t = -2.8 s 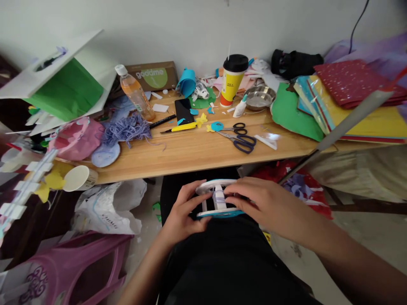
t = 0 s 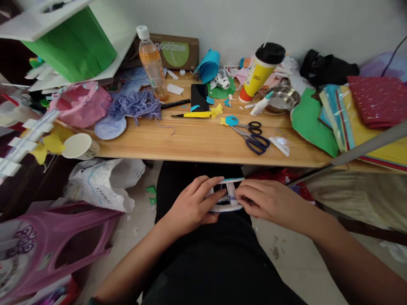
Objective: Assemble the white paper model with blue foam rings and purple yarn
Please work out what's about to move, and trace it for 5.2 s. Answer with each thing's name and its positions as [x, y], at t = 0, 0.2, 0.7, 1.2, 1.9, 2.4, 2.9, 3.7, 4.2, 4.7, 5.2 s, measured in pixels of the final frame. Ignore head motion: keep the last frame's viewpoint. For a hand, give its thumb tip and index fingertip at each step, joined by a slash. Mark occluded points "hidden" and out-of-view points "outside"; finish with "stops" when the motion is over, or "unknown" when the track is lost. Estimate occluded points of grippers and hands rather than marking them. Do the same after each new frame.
white paper model with blue foam rings: [228, 195] [229, 197] [227, 195] [227, 194] [225, 192] [223, 193] [227, 197] [231, 198] [228, 195] [218, 196] [228, 199]
purple yarn strand: [233, 202] [233, 203] [232, 201] [231, 198] [227, 199] [224, 199] [226, 202] [235, 201] [228, 198] [216, 204] [231, 206]
left hand: [217, 210]/[226, 191] [221, 212]/[229, 193] [218, 211]/[225, 196] [217, 209]/[224, 200] [209, 207]/[220, 196] [207, 205]/[220, 197] [208, 207]/[222, 201] [219, 216]/[227, 193] [216, 213]/[219, 200] [201, 222]/[206, 199] [219, 230]/[224, 200]
right hand: [242, 199]/[240, 201] [239, 202]/[237, 202] [241, 199]/[238, 201] [239, 200]/[235, 198] [252, 194]/[242, 192] [248, 200]/[231, 201] [257, 199]/[237, 201] [256, 187]/[237, 183] [244, 197]/[237, 195] [245, 198]/[232, 193] [241, 207]/[238, 207]

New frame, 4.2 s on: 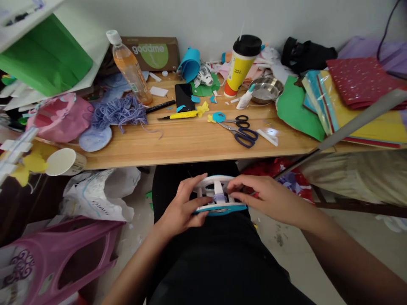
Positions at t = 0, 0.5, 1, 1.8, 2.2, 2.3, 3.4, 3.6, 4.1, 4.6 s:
white paper model with blue foam rings: [219, 195] [208, 197] [217, 200] [210, 194] [211, 193] [212, 191] [210, 197] [211, 198] [211, 202] [214, 203]
purple yarn strand: [219, 197] [206, 206] [221, 207] [212, 200] [214, 201] [213, 198] hidden hidden hidden [215, 211]
left hand: [209, 214]/[212, 201] [194, 226]/[198, 202] [211, 233]/[214, 201] [209, 214]/[205, 204] [185, 193]/[185, 186] [191, 197]/[191, 188] [211, 204]/[208, 202] [212, 203]/[209, 203] [211, 210]/[213, 208] [204, 209]/[206, 207]
right hand: [234, 195]/[227, 193] [233, 197]/[219, 194] [230, 207]/[228, 206] [223, 219]/[216, 194] [233, 203]/[217, 198] [233, 202]/[217, 198] [225, 212]/[214, 211] [226, 213]/[214, 210] [229, 212]/[217, 210] [235, 210]/[221, 208]

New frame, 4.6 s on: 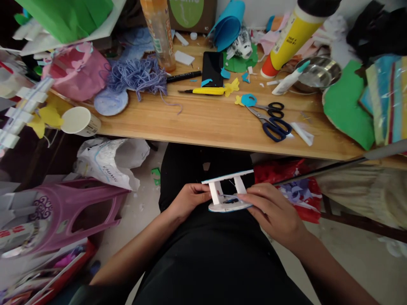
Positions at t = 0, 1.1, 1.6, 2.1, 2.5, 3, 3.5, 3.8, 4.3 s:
white paper model with blue foam rings: [228, 191] [226, 199] [226, 196] [226, 192] [227, 192] stops
purple yarn strand: [228, 198] [235, 209] [235, 210] [236, 202] [236, 201] [237, 201] [239, 202] stops
left hand: [216, 194]/[217, 193] [213, 199]/[220, 199] [212, 191]/[218, 187] [210, 186]/[217, 184] [212, 188]/[216, 186] [210, 186]/[213, 185] stops
right hand: [250, 202]/[239, 197] [250, 205]/[240, 196] [247, 213]/[239, 207] [246, 201]/[243, 204] [242, 205]/[242, 210] [246, 202]/[242, 202] [244, 203]/[243, 208] [249, 205]/[243, 201] [249, 202]/[247, 207]

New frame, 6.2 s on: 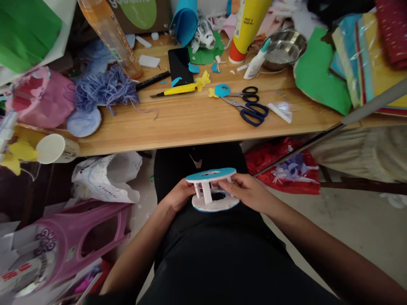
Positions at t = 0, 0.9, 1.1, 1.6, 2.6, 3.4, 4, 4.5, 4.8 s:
purple yarn strand: hidden [224, 196] [227, 196] [230, 195] [230, 191] [231, 191] [231, 193] [227, 193] [225, 187]
left hand: [204, 188]/[206, 184] [204, 189]/[200, 188] [206, 188]/[201, 191] [202, 186]/[201, 191] [205, 184]/[203, 185] [203, 186]/[205, 186] [207, 185]/[207, 184] [203, 182]/[201, 180] [203, 181]/[200, 177]
right hand: [219, 184]/[214, 186] [233, 197]/[230, 193] [237, 195]/[234, 198] [239, 193]/[237, 198] [238, 190]/[235, 193] [238, 190]/[234, 192] [238, 190]/[235, 190] [235, 192]/[230, 193] [233, 188]/[230, 187]

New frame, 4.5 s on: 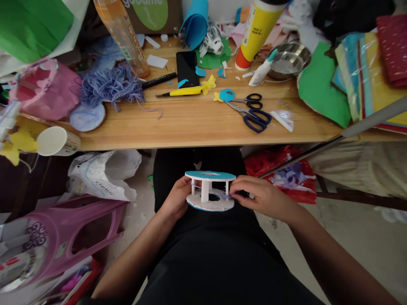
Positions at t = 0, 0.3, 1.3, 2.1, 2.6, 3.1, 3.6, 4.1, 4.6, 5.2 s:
white paper model with blue foam rings: [211, 190] [209, 185] [208, 181] [209, 183] [200, 191] [201, 190] [202, 190] [203, 185] [208, 187] [205, 190]
purple yarn strand: [227, 197] [226, 191] [225, 185] [226, 186] [214, 198] [206, 196] [217, 198] [221, 190] [225, 191] hidden
right hand: [235, 196]/[231, 197] [233, 192]/[230, 191] [233, 185]/[228, 182] [233, 186]/[229, 183] [231, 199]/[220, 191] [236, 188]/[230, 186] [227, 196]/[223, 195] [231, 191]/[225, 189] [227, 183]/[223, 183] [221, 177]/[216, 173]

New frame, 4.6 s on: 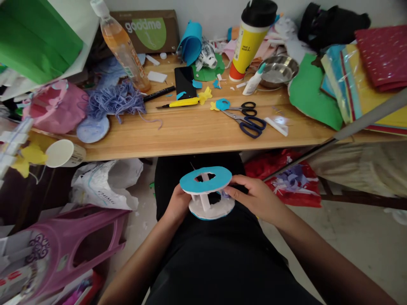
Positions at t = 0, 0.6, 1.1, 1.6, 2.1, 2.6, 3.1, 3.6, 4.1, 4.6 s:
white paper model with blue foam rings: [208, 192] [205, 196] [203, 193] [205, 193] [206, 192] [205, 191] [203, 191] [204, 193] [202, 192] [201, 186]
purple yarn strand: [225, 196] hidden hidden hidden hidden hidden hidden hidden hidden [204, 186]
left hand: [200, 187]/[200, 186] [211, 202]/[210, 190] [211, 194]/[207, 181] [213, 195]/[211, 189] [211, 193]/[210, 189] [210, 193]/[209, 183] [209, 192]/[209, 183] [209, 194]/[209, 183] [205, 193]/[205, 183] [196, 186]/[203, 184]
right hand: [226, 188]/[222, 188] [220, 182]/[215, 178] [222, 190]/[210, 186] [218, 175]/[209, 192] [223, 175]/[215, 187] [205, 201]/[205, 194] [200, 206]/[201, 197] [199, 207]/[202, 198] [198, 208]/[198, 197] [216, 186]/[209, 186]

